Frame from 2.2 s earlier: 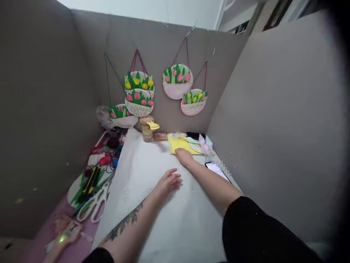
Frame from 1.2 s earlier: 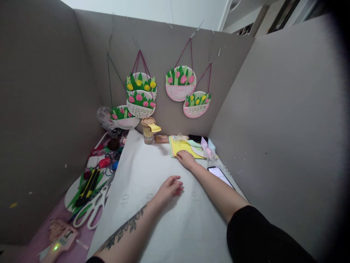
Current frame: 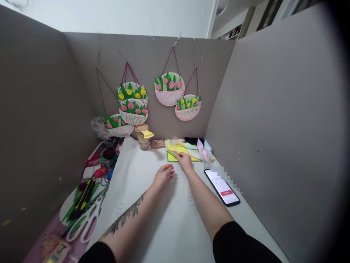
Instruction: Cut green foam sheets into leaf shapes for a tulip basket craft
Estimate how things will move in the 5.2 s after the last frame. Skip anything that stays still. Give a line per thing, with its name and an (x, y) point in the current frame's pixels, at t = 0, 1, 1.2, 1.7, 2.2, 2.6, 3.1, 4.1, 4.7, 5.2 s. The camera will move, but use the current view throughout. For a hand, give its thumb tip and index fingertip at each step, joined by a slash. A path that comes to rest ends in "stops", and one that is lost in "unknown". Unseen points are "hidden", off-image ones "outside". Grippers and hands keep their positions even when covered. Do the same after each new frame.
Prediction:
green sheet pack in clear plastic sleeve: hidden hidden hidden hidden hidden (170, 160) (170, 159) (176, 151) (175, 146) (158, 182)
left hand: (173, 168)/(172, 166) (173, 158)/(173, 154) (172, 158)/(173, 155) (171, 159)/(170, 155) (170, 158)/(165, 154) (166, 155)/(160, 152) (169, 156)/(163, 153) (179, 150)/(177, 146) (172, 145)/(172, 136) (130, 181)/(125, 163)

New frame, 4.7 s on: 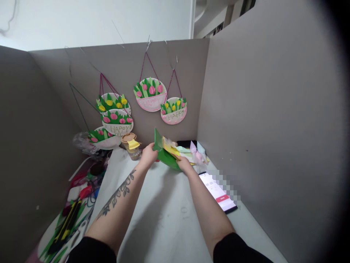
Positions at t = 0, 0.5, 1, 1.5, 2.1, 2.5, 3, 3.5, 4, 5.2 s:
green sheet pack in clear plastic sleeve: (164, 154) (137, 203) (153, 240) (157, 219) (157, 225) (157, 223) (156, 223) (154, 227) (155, 226) (159, 225)
yellow-topped stack of craft sheets: (174, 151) (171, 159) (166, 173) stops
left hand: (159, 153)/(159, 144) (96, 211)/(96, 187) (107, 215)/(114, 200) outside outside outside/(133, 251) outside/(135, 254) (122, 255)/(120, 235) (121, 254)/(122, 237) (120, 256)/(128, 238)

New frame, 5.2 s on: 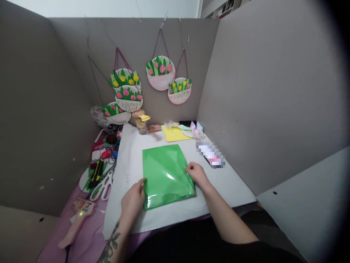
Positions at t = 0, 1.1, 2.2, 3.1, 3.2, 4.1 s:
single green sheet: hidden hidden hidden (193, 152) (197, 153) (162, 170)
left hand: (142, 187)/(145, 180) (154, 197)/(151, 182) (150, 193)/(148, 182) (150, 193)/(148, 183) (149, 193)/(148, 183) (140, 178)/(134, 170)
right hand: (187, 169)/(190, 171) (183, 172)/(188, 175) (185, 165)/(187, 168) (211, 151)/(213, 155) (218, 146)/(220, 150) (198, 172)/(201, 174)

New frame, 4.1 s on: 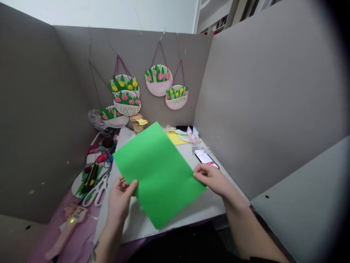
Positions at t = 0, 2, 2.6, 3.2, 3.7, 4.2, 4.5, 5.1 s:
single green sheet: (159, 174) (144, 202) (142, 202) (136, 197) (167, 170) (169, 171) (171, 168) (169, 174)
left hand: (137, 182)/(131, 174) (125, 196)/(118, 187) (124, 196)/(116, 186) (118, 198)/(110, 190) (146, 179)/(130, 170) (150, 188)/(150, 178) (147, 179)/(145, 175) (156, 165)/(155, 162)
right hand: (194, 176)/(197, 178) (142, 155)/(139, 159) (142, 153)/(138, 155) (147, 165)/(145, 168) (184, 174)/(181, 168) (191, 186)/(185, 169) (193, 179)/(186, 177) (189, 171)/(186, 171)

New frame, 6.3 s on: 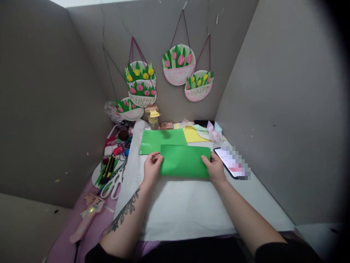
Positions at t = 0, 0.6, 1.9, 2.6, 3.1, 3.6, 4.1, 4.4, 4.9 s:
right hand: (202, 157)/(203, 157) (202, 156)/(203, 157) (203, 156)/(203, 156) (205, 153)/(207, 156) (206, 153)/(208, 156) (206, 153)/(211, 154) stops

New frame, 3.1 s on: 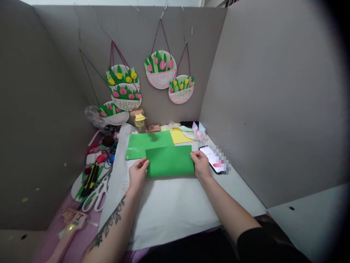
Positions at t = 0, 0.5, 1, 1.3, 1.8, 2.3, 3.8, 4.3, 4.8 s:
single green sheet: (170, 162) (170, 162) (170, 162) (170, 162) (171, 164) (157, 179) (153, 178) (158, 175) (159, 175)
left hand: (149, 161)/(146, 159) (149, 161)/(147, 159) (149, 161)/(146, 159) (149, 161)/(147, 159) (149, 162)/(147, 160) (136, 179)/(134, 175) (146, 176)/(154, 167) stops
right hand: (191, 153)/(193, 156) (191, 153)/(195, 154) (191, 154)/(195, 155) (191, 154)/(195, 154) (191, 154)/(195, 154) (176, 168)/(178, 166) (155, 170)/(156, 168) (159, 208)/(158, 186) (131, 231)/(134, 197)

